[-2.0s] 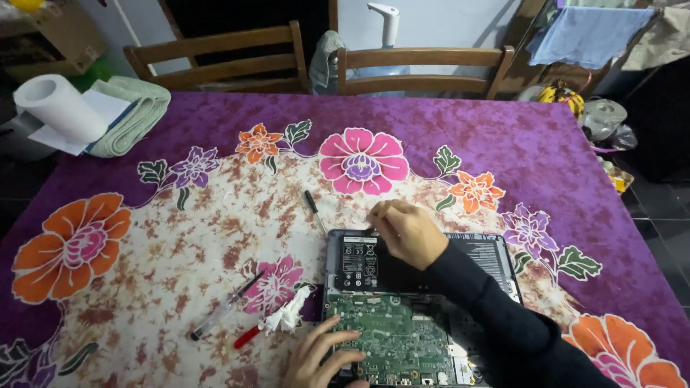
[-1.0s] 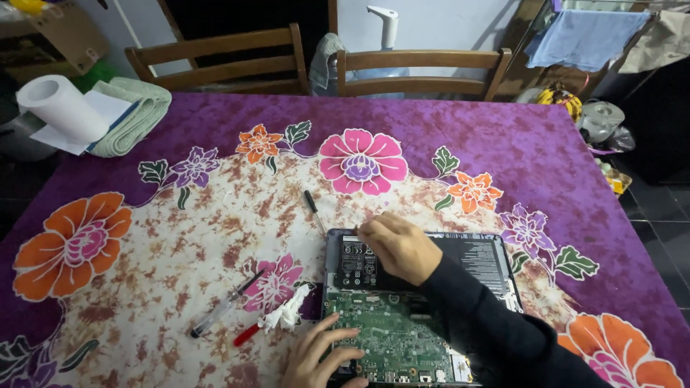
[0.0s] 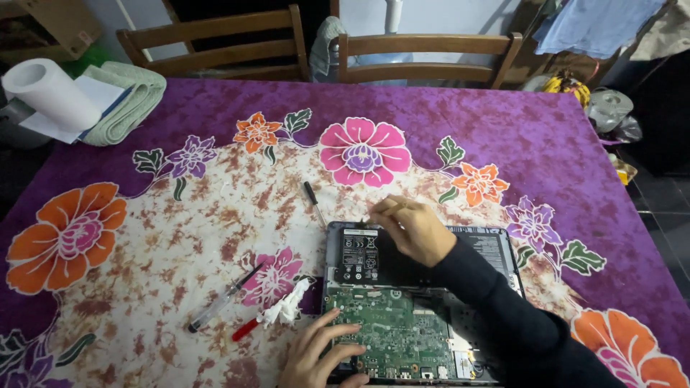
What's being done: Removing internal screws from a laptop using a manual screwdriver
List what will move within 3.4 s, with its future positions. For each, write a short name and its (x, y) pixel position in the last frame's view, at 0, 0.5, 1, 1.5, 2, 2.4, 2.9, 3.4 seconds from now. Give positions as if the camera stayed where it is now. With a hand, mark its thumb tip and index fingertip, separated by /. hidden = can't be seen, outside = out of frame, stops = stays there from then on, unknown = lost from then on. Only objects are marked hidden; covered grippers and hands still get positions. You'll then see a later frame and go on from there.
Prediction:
small thin wooden-handled brush: (383, 213) (410, 214) (422, 210) (434, 219) (405, 215) (409, 213) (440, 205) (443, 209)
left hand: (369, 372)/(365, 354) (369, 375)/(366, 354) (370, 371)/(365, 354) (373, 374)/(367, 353) (367, 365)/(367, 353) (370, 364)/(366, 354) (363, 359)/(366, 353) (363, 356)/(365, 354)
right hand: (374, 218)/(377, 223) (401, 217)/(395, 218) (412, 215)/(410, 216) (419, 209)/(432, 220) (399, 217)/(391, 219) (403, 217)/(395, 218) (433, 205)/(437, 213) (438, 211)/(435, 219)

